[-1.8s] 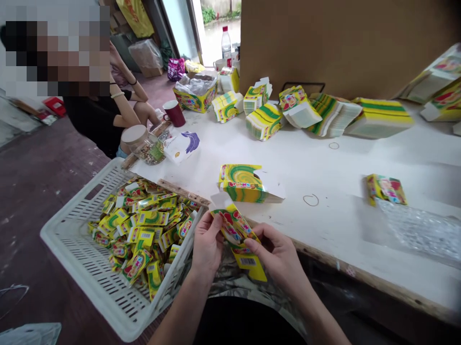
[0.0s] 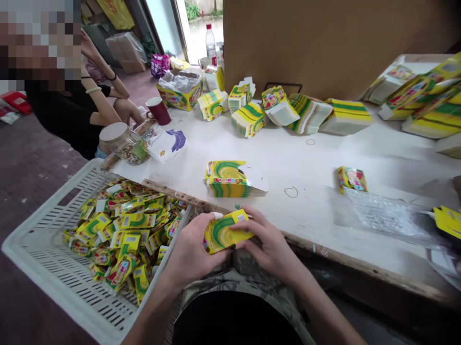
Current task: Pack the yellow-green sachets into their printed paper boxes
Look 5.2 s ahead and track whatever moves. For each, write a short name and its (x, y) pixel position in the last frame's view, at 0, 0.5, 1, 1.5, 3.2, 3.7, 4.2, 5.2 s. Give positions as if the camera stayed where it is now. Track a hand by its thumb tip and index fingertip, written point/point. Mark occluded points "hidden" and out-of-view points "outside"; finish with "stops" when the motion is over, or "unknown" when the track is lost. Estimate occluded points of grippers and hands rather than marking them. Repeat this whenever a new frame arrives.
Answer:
yellow-green printed paper box: (228, 172) (229, 170) (226, 172) (204, 222) (190, 235) (203, 230) (215, 225) (228, 242)
left hand: (229, 245)/(220, 218) (144, 217)/(168, 208) (200, 217)/(201, 211) (195, 220)/(205, 203) (166, 235)/(195, 228) unknown
right hand: (239, 238)/(231, 226) (247, 181)/(249, 173) (241, 180)/(242, 173) (231, 219)/(236, 218) unknown

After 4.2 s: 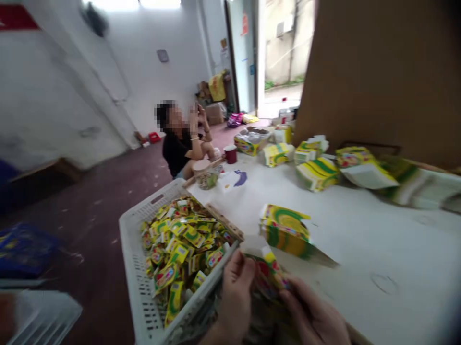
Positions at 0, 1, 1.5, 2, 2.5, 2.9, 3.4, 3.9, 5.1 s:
yellow-green printed paper box: (269, 273) (285, 302) (274, 284) (274, 279) hidden hidden hidden hidden hidden
yellow-green printed paper box: (287, 222) (287, 222) (287, 222) (287, 222) (283, 220) (273, 240) (256, 273) (251, 272) (278, 303)
left hand: (255, 258)/(257, 252) (283, 316)/(281, 277) (267, 298)/(268, 267) (268, 293)/(264, 259) (242, 272)/(238, 248) (290, 301)/(282, 253) (262, 273)/(277, 275) (259, 265)/(264, 270) (284, 321)/(283, 277)
right hand: (282, 294)/(275, 281) (292, 283)/(273, 263) (293, 295)/(281, 267) (281, 297)/(280, 269) (302, 232)/(308, 229) (300, 259)/(308, 261) (278, 298)/(287, 294) (267, 298)/(270, 285) (300, 292)/(288, 265)

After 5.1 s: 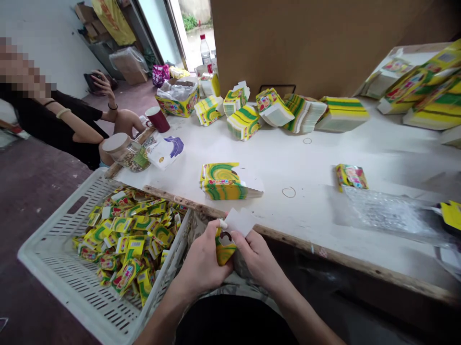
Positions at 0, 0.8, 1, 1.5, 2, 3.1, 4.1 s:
yellow-green printed paper box: (226, 243) (219, 235) (187, 221) hidden hidden hidden hidden
yellow-green printed paper box: (222, 174) (222, 174) (222, 174) (222, 172) (201, 236) (205, 225) (219, 239)
left hand: (228, 256)/(223, 225) (218, 249)/(210, 218) (191, 232)/(177, 210) (179, 218)/(194, 212) (214, 232)/(221, 221) (184, 226)/(201, 221) (200, 221)/(199, 215)
right hand: (232, 232)/(224, 214) (228, 241)/(225, 221) (228, 222)/(230, 203) (233, 183)/(236, 173) (226, 241)/(235, 238) (217, 240)/(210, 236) (228, 237)/(218, 234)

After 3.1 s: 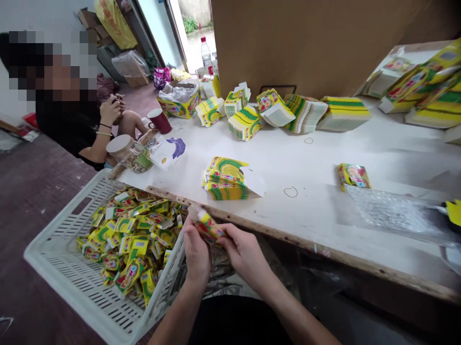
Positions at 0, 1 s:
yellow-green printed paper box: (207, 224) (222, 238)
left hand: (188, 226)/(204, 221) (203, 220)/(202, 214)
right hand: (220, 239)/(213, 235) (231, 236)/(221, 234)

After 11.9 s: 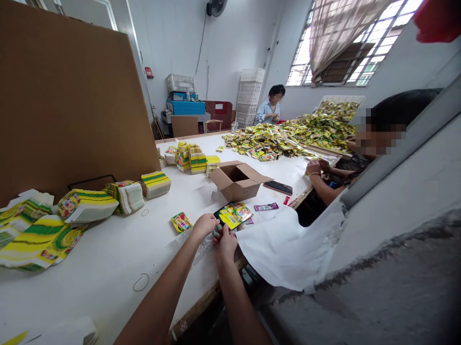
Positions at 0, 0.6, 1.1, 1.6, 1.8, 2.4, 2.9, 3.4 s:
clear plastic bag: (205, 243) (205, 242) (203, 244) (204, 243) (204, 243) (205, 242) (207, 242) (211, 234)
left hand: (218, 221)/(214, 225) (210, 213)/(208, 221) (205, 216)/(205, 221) (206, 221)/(206, 218) (206, 221)/(207, 219) (209, 222)/(208, 225) (210, 222)/(208, 223) (205, 229)/(205, 222)

